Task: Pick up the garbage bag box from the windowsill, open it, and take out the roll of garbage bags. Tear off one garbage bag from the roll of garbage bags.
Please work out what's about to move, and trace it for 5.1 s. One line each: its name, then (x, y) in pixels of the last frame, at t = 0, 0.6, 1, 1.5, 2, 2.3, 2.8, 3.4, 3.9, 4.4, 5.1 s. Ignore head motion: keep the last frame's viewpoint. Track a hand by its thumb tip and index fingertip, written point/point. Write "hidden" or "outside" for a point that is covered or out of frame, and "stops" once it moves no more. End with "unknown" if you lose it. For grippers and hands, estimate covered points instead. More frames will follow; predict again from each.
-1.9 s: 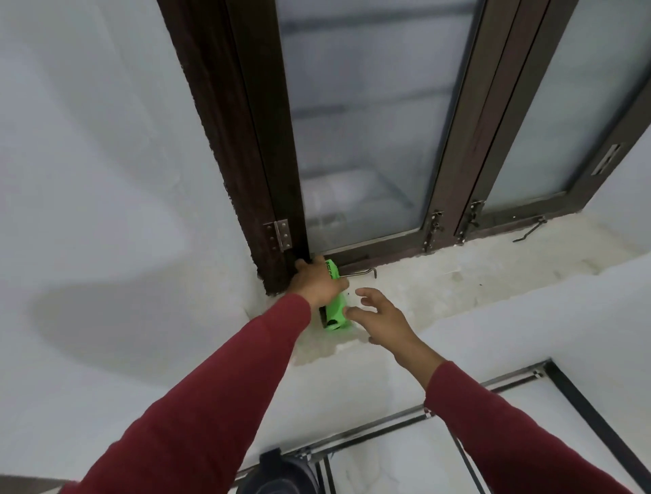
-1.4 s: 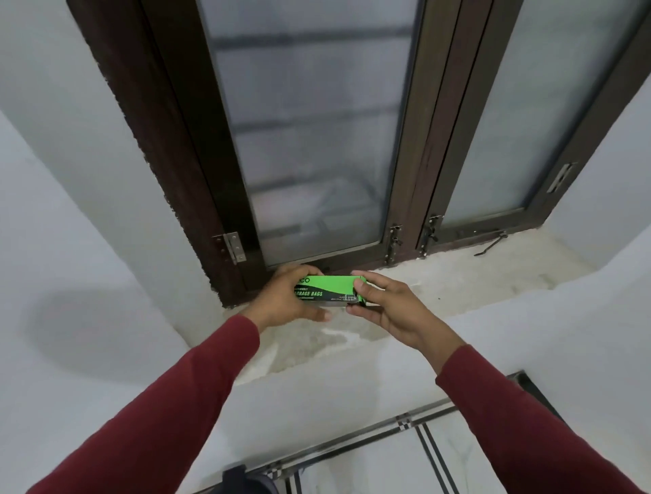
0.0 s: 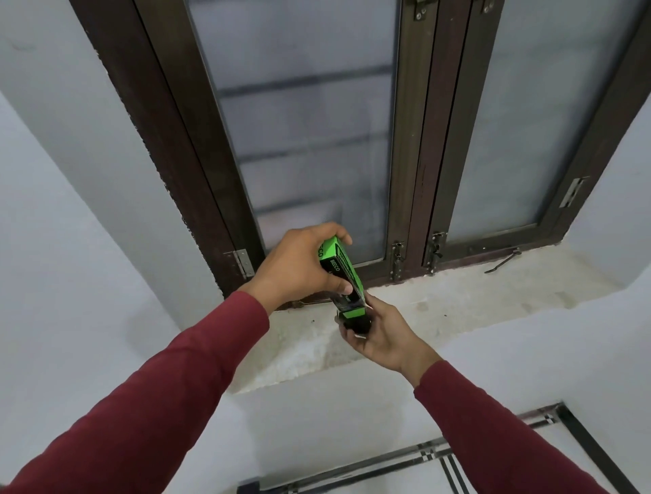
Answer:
green and black garbage bag box: (343, 277) (313, 316) (280, 322) stops
black roll of garbage bags: (358, 323) (386, 315) (343, 315) (313, 326) (309, 327) (308, 323) (310, 324) (308, 328) (306, 330) (304, 337) (301, 337)
single black garbage bag: hidden hidden hidden (354, 319) (355, 324) (352, 327) (361, 321) (365, 327) (361, 332) (362, 332) (368, 336)
left hand: (352, 290)/(348, 243) (308, 332)/(298, 307) (343, 293)/(350, 305) (329, 316)/(329, 315) (322, 315)/(314, 311) (323, 316)/(325, 312) (323, 318)/(324, 312) (319, 322)/(323, 314) (312, 318)/(320, 312) (315, 319)/(321, 317) (312, 326)/(320, 323)
right hand: (359, 294)/(341, 306) (384, 306)/(383, 311) (344, 307)/(349, 316) (373, 304)/(365, 308) (376, 306)/(368, 307) (340, 303)/(345, 315) (376, 318)/(360, 298) (366, 311)/(360, 309) (343, 316)/(363, 308) (384, 322)/(366, 308) (371, 321)/(368, 315)

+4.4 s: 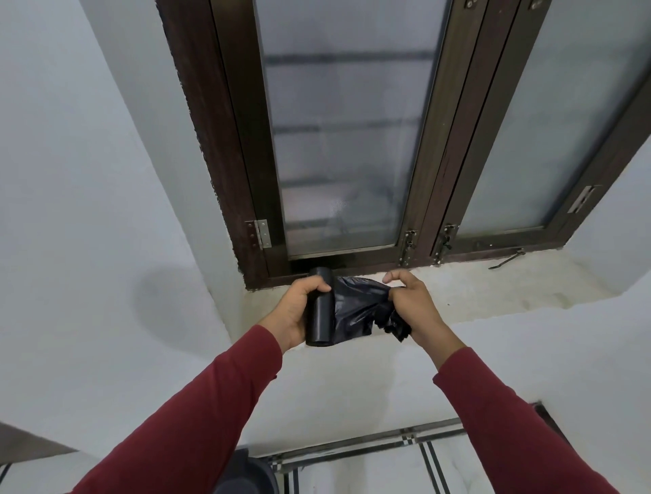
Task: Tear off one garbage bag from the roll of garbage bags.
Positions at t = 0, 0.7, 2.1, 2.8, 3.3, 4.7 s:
black roll of garbage bags: (319, 308) (317, 308) (316, 312) (316, 315) (304, 314) (310, 300)
single black garbage bag: (374, 309) (380, 313) (369, 321) (356, 319) (350, 326) (394, 335)
left hand: (334, 291)/(335, 292) (329, 298)/(335, 297) (348, 297)/(334, 289) (345, 303)/(327, 294) (333, 301)/(320, 293) (339, 285)/(325, 275)
right hand: (396, 301)/(380, 287) (383, 300)/(381, 294) (365, 299)/(362, 288) (349, 298)/(352, 292) (343, 308)/(346, 300) (361, 321)/(362, 317)

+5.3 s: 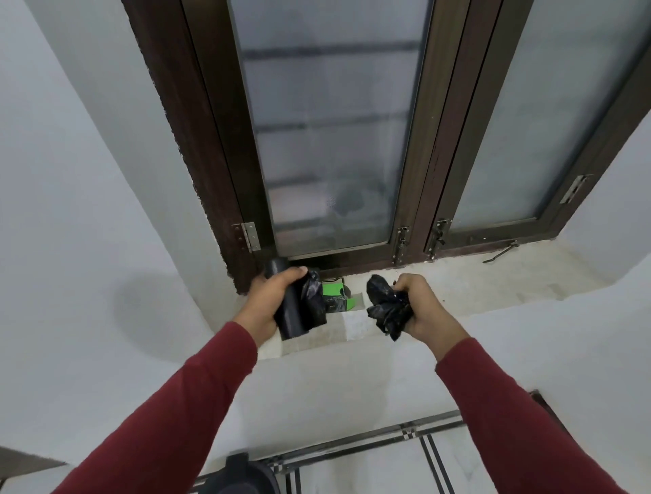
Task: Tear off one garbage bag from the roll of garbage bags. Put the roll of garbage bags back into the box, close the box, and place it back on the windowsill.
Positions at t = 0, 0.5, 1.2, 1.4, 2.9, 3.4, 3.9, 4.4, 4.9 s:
green and black garbage bag box: (332, 296) (332, 296) (332, 296) (332, 296) (277, 297) (294, 298) (291, 308) (305, 310) (298, 310)
black roll of garbage bags: (286, 298) (323, 310) (319, 287) (326, 282) (335, 278) (335, 261) (329, 280) (338, 278) (323, 280)
single black garbage bag: (388, 308) (439, 282) (417, 268) stops
left hand: (307, 272)/(295, 275) (330, 275)/(318, 275) (309, 262)/(306, 269) (303, 276)/(304, 270) (300, 296)/(280, 272) (304, 307)/(306, 273) (291, 276)/(299, 276) (299, 287)/(305, 281) (321, 302)/(307, 273)
right hand: (390, 294)/(387, 297) (400, 283)/(391, 259) (335, 288)/(332, 277) (344, 279)/(339, 273) (333, 268)/(326, 264) (333, 257)/(324, 245) (333, 275)/(318, 265) (340, 271)/(334, 261) (326, 275)/(320, 265)

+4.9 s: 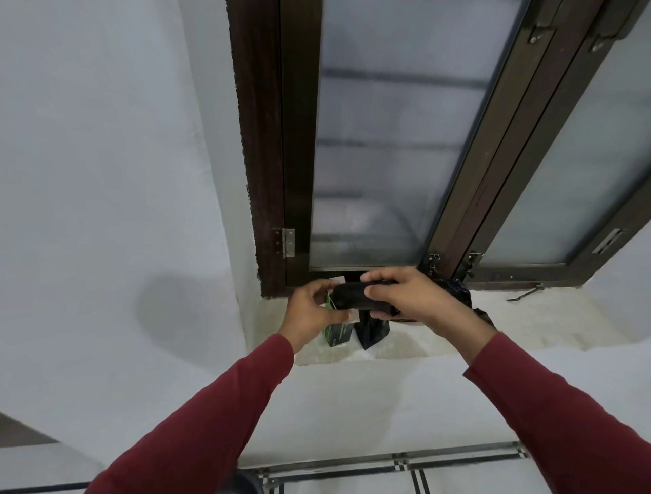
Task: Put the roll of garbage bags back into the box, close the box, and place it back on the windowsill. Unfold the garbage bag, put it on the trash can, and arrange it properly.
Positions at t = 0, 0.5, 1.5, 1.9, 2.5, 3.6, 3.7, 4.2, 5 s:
green and black garbage bag box: (339, 324) (341, 320) (341, 315) (336, 320) (310, 314) (289, 309) stops
single black garbage bag: (453, 294) (453, 294) (453, 294) (453, 294) (453, 294) (449, 301) (458, 300) (452, 297) outside
left hand: (351, 317)/(340, 287) (354, 320)/(346, 284) (346, 315)/(339, 293) (343, 306)/(341, 288) (284, 304)/(279, 298) (368, 330)/(374, 324) (372, 312)/(380, 306) (423, 206)/(416, 214) outside/(321, 400)
right hand: (366, 293)/(360, 281) (346, 294)/(341, 285) (336, 303)/(347, 285) (346, 308)/(339, 287) (319, 307)/(331, 304) (397, 331)/(391, 310) (396, 332)/(397, 298) (449, 289)/(441, 288) (349, 488)/(360, 486)

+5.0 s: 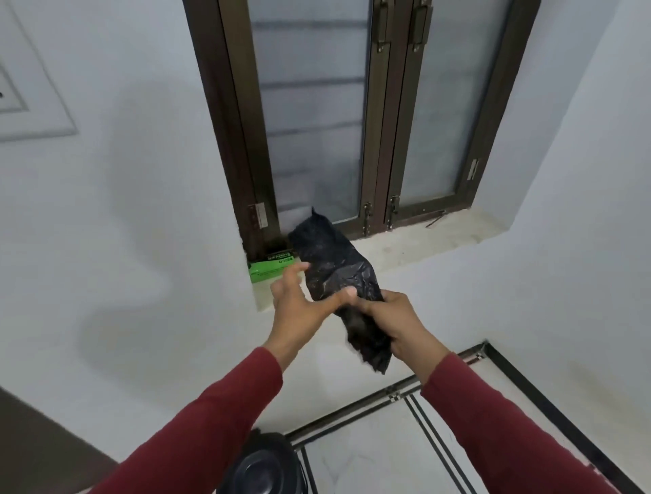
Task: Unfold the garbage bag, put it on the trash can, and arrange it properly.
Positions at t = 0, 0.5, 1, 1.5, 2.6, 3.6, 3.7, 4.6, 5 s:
single black garbage bag: (342, 283) (347, 390) outside outside outside outside outside outside outside
left hand: (355, 290)/(316, 267) (309, 369)/(316, 369) (243, 474)/(264, 460) outside outside outside outside outside outside
right hand: (343, 298)/(350, 304) (351, 371)/(354, 343) (269, 481)/outside outside outside/(289, 469) outside outside outside outside/(229, 483)

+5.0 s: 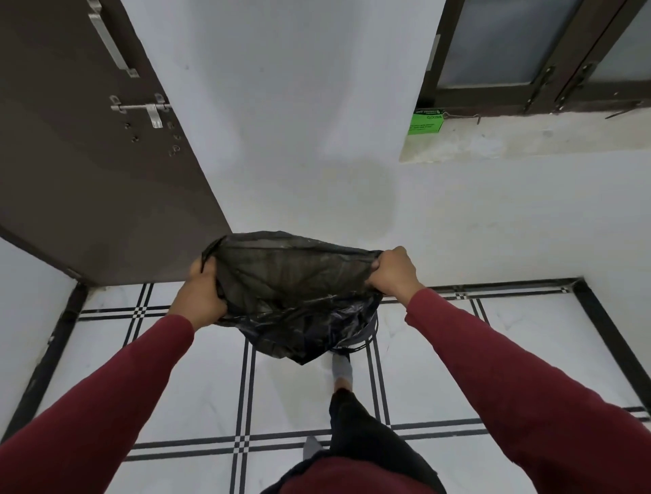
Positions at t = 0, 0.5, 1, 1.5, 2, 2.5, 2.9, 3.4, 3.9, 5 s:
single black garbage bag: (295, 297) (325, 307) (349, 304) (344, 313) (354, 305) (353, 309) (349, 301) (345, 307) (342, 311) (341, 316)
left hand: (225, 300)/(217, 252) (261, 307)/(270, 261) (314, 303)/(312, 269) (310, 340)/(313, 299) (323, 324)/(330, 288) (318, 319)/(324, 294) (314, 294)/(322, 285) (311, 303)/(309, 301) (310, 324)/(314, 321) (307, 335)/(310, 337)
right hand: (369, 284)/(372, 277) (398, 291)/(398, 286) (403, 295)/(384, 289) (380, 330)/(376, 315) (379, 308)/(384, 286) (381, 311)/(390, 296) (377, 292)/(372, 284) (379, 315)/(380, 313) (380, 337)/(376, 332) (370, 334)/(368, 331)

